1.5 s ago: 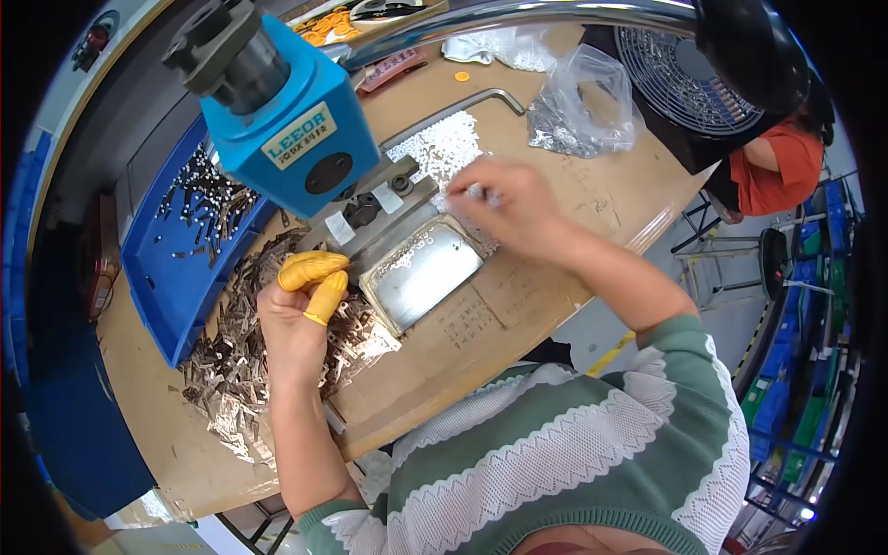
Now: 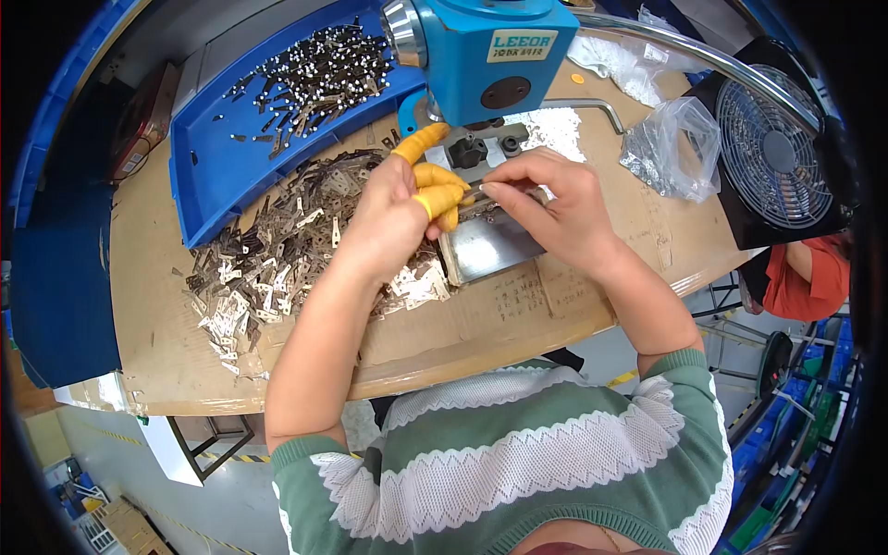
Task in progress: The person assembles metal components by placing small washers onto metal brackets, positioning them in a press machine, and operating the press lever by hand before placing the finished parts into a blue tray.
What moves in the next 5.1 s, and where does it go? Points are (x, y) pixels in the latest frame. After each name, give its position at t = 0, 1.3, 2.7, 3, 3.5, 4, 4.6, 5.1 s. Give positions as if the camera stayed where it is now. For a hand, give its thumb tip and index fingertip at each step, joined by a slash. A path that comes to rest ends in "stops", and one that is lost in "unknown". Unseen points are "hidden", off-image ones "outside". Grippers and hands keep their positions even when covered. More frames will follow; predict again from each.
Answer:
flat copper-colored metal bracket: hidden hidden hidden hidden (441, 208) (455, 195) (468, 200) (462, 170)
left hand: (457, 187)/(437, 136) (370, 148)/(368, 97) (369, 192)/(367, 152) (359, 182)/(359, 174) (447, 204)/(453, 188) (441, 190)/(444, 173) (459, 202)/(458, 170) (454, 164)/(446, 127)
right hand: (499, 194)/(502, 183) (535, 265)/(539, 232) (470, 129)/(472, 135) (496, 150)/(494, 141) (609, 184)/(608, 179) (511, 199)/(509, 190) (494, 206)/(494, 196) (524, 185)/(521, 170)

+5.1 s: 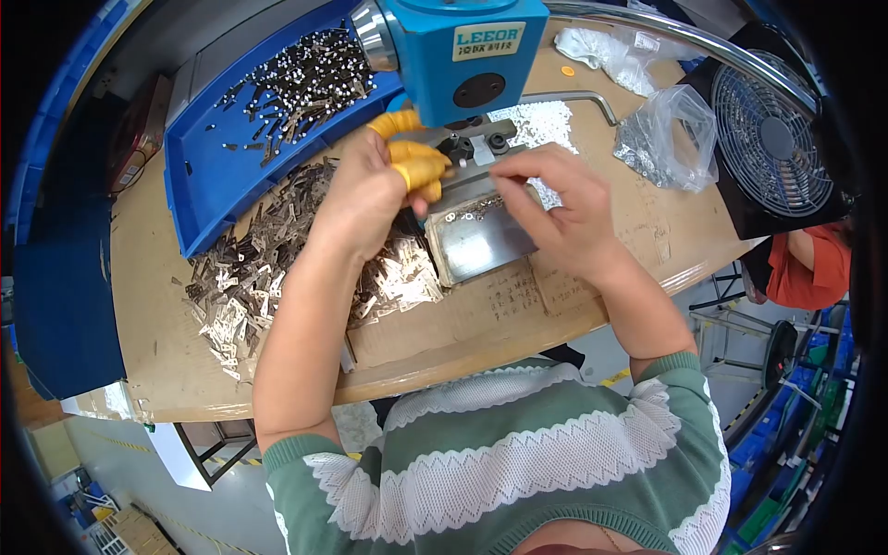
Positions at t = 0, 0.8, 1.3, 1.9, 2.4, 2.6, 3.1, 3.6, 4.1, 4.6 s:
chrome press lever with black knob: (708, 40) (701, 78) (712, 50) stops
flat copper-colored metal bracket: (451, 169) (447, 132) (376, 122) (295, 119) (295, 119) (295, 119) (295, 119) (295, 119) (295, 119) hidden
left hand: (438, 165)/(429, 127) (421, 126)/(427, 107) (404, 129)/(405, 108) outside outside outside outside unknown
right hand: (510, 183)/(505, 168) (836, 295)/(846, 207) (688, 283)/(667, 196) (558, 227)/(565, 216) (561, 221)/(566, 214) (564, 221)/(568, 215) (528, 239)/(534, 218) (511, 253)/(518, 223) (507, 275)/(505, 253) (464, 148)/(464, 141)

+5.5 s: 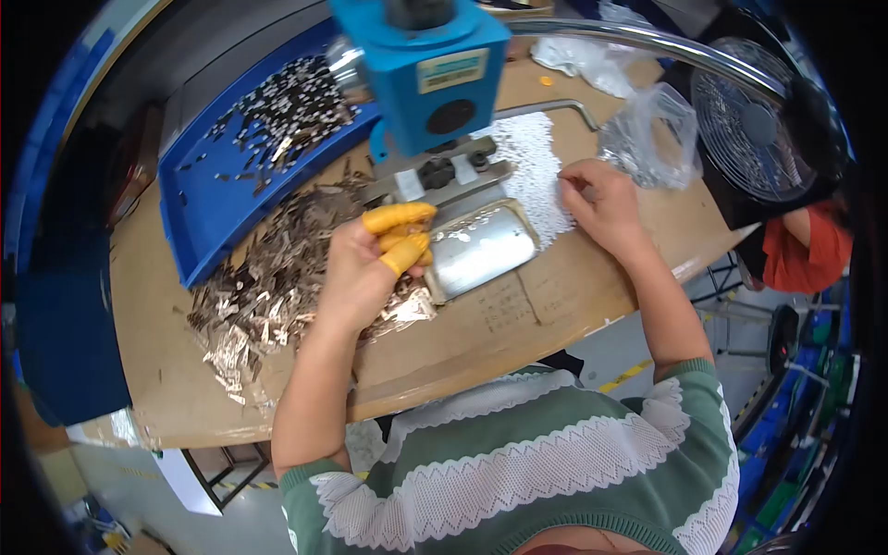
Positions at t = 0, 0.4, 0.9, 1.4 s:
flat copper-colored metal bracket: (429, 237) (422, 221) (439, 210) (424, 160)
left hand: (421, 242)/(427, 211) (420, 234)/(402, 187) (421, 207)/(405, 159) (409, 155)/(389, 115)
right hand: (562, 185)/(559, 179) (445, 218)/(444, 207) (468, 215)/(465, 204) (804, 198)/(793, 105)

